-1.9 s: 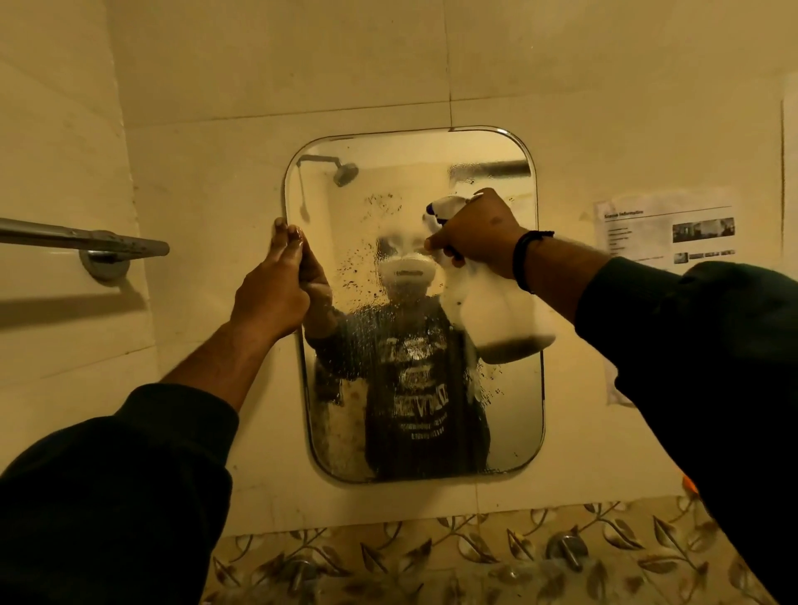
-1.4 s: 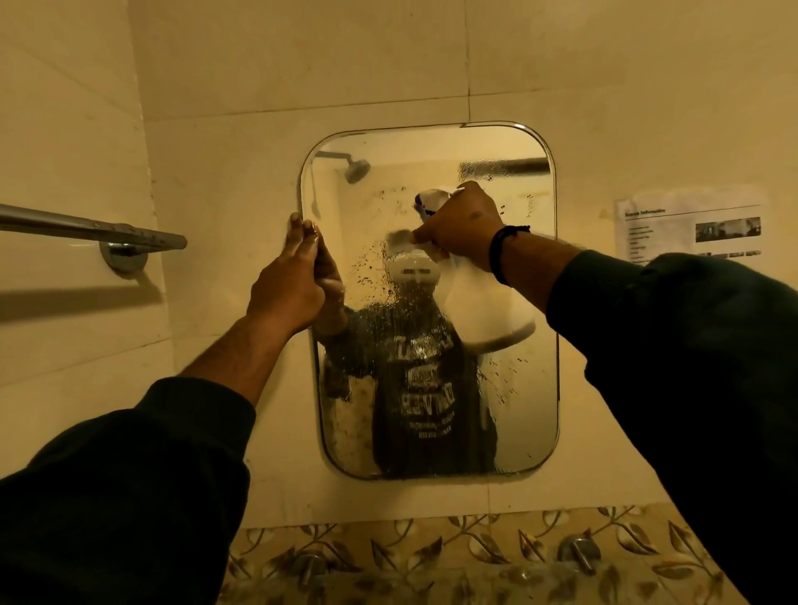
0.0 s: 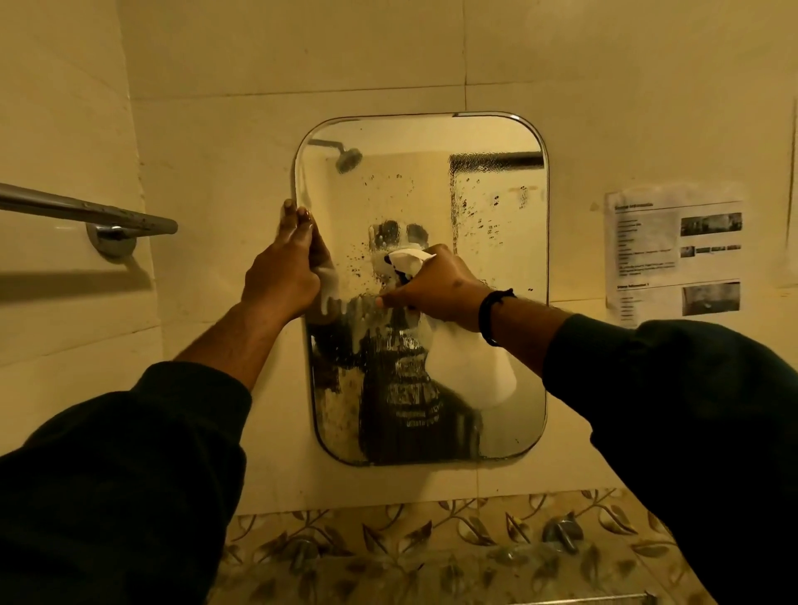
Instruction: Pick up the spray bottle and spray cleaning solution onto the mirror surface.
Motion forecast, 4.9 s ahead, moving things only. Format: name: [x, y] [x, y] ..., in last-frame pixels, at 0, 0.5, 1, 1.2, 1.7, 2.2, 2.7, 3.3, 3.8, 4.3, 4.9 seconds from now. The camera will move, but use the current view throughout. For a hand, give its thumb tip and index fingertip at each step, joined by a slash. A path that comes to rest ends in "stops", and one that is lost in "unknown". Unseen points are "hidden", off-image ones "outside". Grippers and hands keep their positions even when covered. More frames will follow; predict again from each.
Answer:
white spray bottle with blue nozzle: [459, 334] [455, 343] [446, 356] [457, 361] [526, 341] [534, 293] [534, 292] [515, 300] [507, 316] [502, 395] [602, 458]
left hand: [298, 272]/[306, 216] [299, 270]/[306, 217] [295, 269]/[306, 214] [299, 271]/[306, 217] [297, 273]/[307, 218] [297, 270]/[306, 218] [298, 272]/[306, 217] [297, 271]/[305, 217] [303, 269]/[305, 216] [402, 372]/[395, 330] [557, 483]/[592, 493]
right hand: [376, 296]/[403, 272] [362, 302]/[394, 268] [359, 300]/[396, 279] [378, 289]/[401, 292] [460, 269]/[478, 272] [483, 227]/[504, 228] [476, 217]/[507, 212] [453, 232]/[482, 218] [443, 232]/[474, 231] [452, 298]/[465, 291] [556, 342]/[567, 329]

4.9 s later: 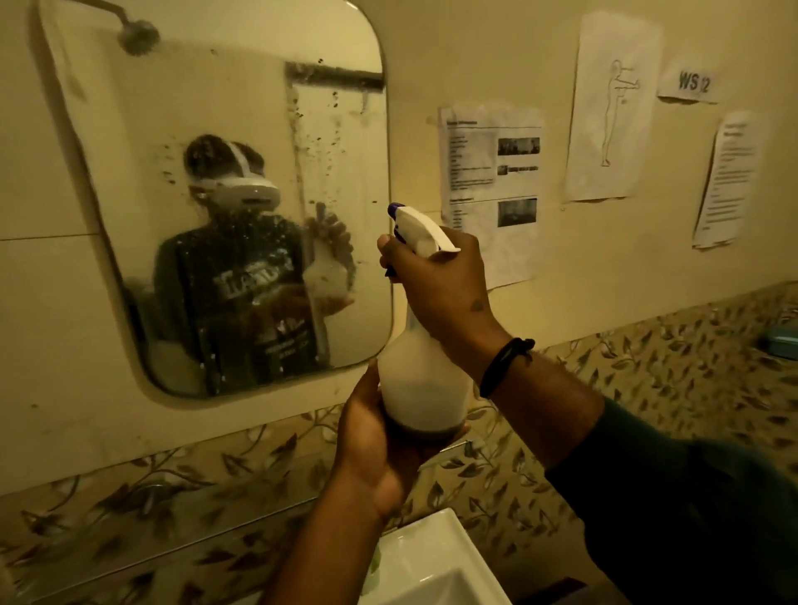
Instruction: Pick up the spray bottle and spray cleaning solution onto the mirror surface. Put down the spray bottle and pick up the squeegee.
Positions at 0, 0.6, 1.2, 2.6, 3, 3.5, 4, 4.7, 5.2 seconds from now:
white spray bottle with blue nozzle: [421, 334] [713, 322] [695, 401] outside outside outside stops
white squeegee with blue handle: hidden hidden outside outside outside outside outside [570, 507] [493, 403]
left hand: [389, 364]/[419, 368] [648, 338]/[686, 338] [632, 421]/[630, 417] outside outside outside outside [600, 504]/[613, 511] [547, 405]/[549, 420]
right hand: [382, 234]/[391, 222] [698, 244]/[687, 221] [689, 370]/[675, 370] outside outside outside outside [611, 503]/[609, 523] [553, 416]/[541, 433]

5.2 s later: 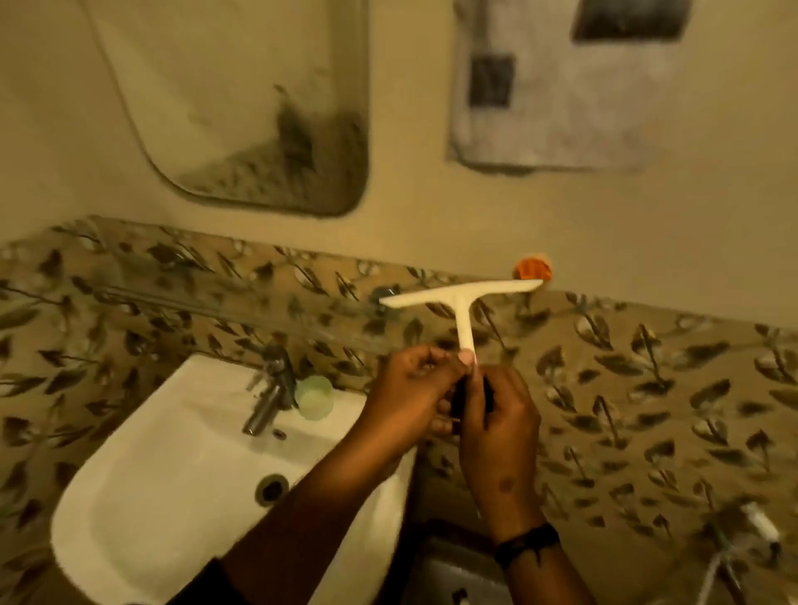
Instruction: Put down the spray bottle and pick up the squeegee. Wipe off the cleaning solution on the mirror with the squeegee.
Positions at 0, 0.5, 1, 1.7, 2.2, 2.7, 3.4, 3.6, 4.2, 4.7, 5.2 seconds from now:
white squeegee with blue handle: [465, 327] [270, 210] [182, 56] outside outside outside outside outside outside outside outside
left hand: [469, 350]/[472, 372] [215, 218]/[217, 236] [140, 53]/[148, 87] outside outside outside outside outside outside outside outside
right hand: [472, 369]/[457, 381] [202, 243]/[211, 256] [137, 103]/[125, 17] outside outside outside outside outside outside outside outside

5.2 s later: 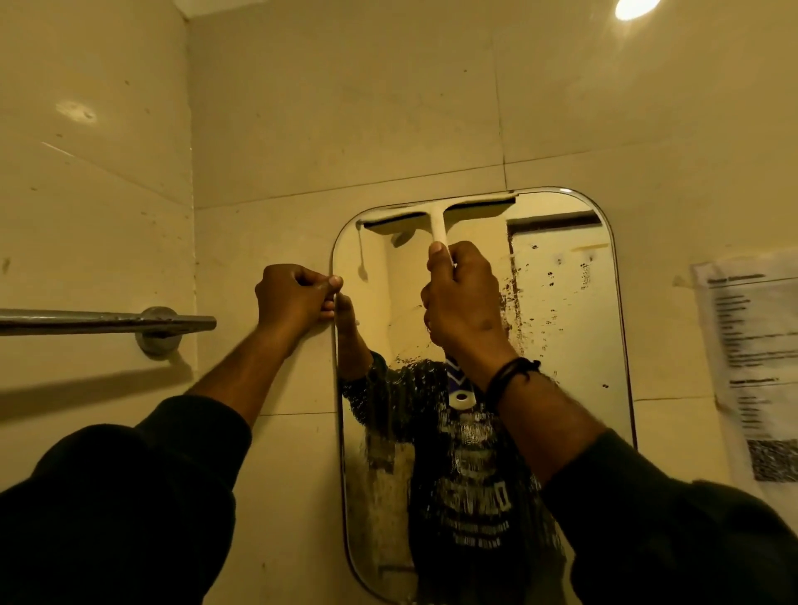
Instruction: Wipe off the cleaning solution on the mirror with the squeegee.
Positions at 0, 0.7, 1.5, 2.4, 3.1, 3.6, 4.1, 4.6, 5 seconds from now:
white squeegee with blue handle: [439, 234] [444, 238] [468, 312] [552, 307] [539, 357] [513, 282] [533, 265] [518, 288] [565, 339]
right hand: [433, 238]/[428, 260] [439, 250]/[431, 283] [472, 339]/[463, 363] [604, 358]/[609, 349] [564, 401]/[560, 380] [506, 300]/[499, 317] [528, 277]/[516, 302] [522, 289]/[524, 325] [565, 345]/[568, 382]

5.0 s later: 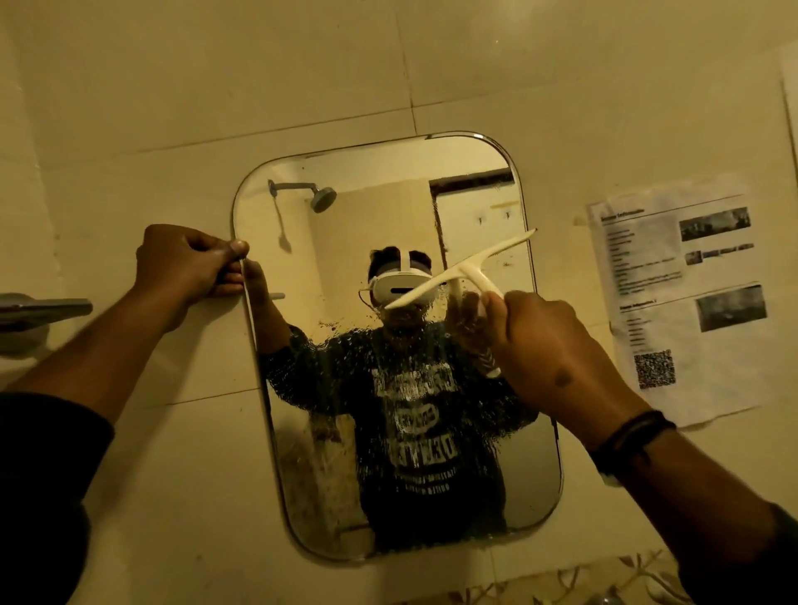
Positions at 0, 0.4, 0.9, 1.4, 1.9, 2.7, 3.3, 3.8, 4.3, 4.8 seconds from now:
white squeegee with blue handle: [480, 282] [434, 235] [352, 305] [275, 336] [346, 335] [359, 323] [388, 320] [395, 330] [409, 280] [412, 240]
right hand: [480, 287]/[486, 324] [434, 238]/[442, 277] [371, 319]/[345, 260] [312, 352]/[262, 323] [382, 360]/[333, 324] [383, 350]/[345, 298] [404, 359]/[378, 302] [413, 370]/[398, 312] [412, 310]/[404, 260] [417, 254]/[414, 207]

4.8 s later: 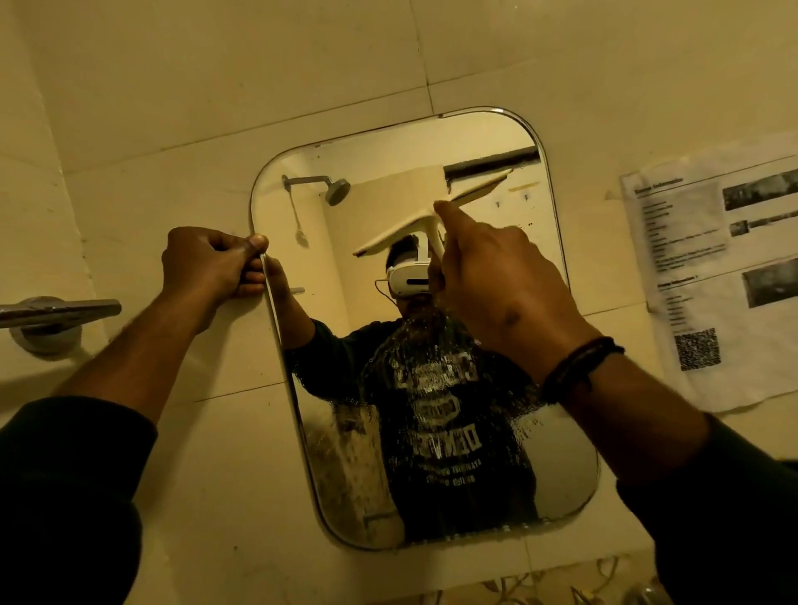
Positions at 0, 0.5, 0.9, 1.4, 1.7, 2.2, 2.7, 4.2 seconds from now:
white squeegee with blue handle: [435, 225] [459, 217] [494, 273] [492, 289] [449, 145] [483, 280] [500, 331] [402, 363]
right hand: [441, 239]/[435, 189] [467, 236]/[458, 185] [499, 305]/[487, 260] [494, 325]/[483, 276] [468, 142]/[450, 103] [489, 317]/[478, 267] [502, 372]/[492, 312] [420, 423]/[404, 349]

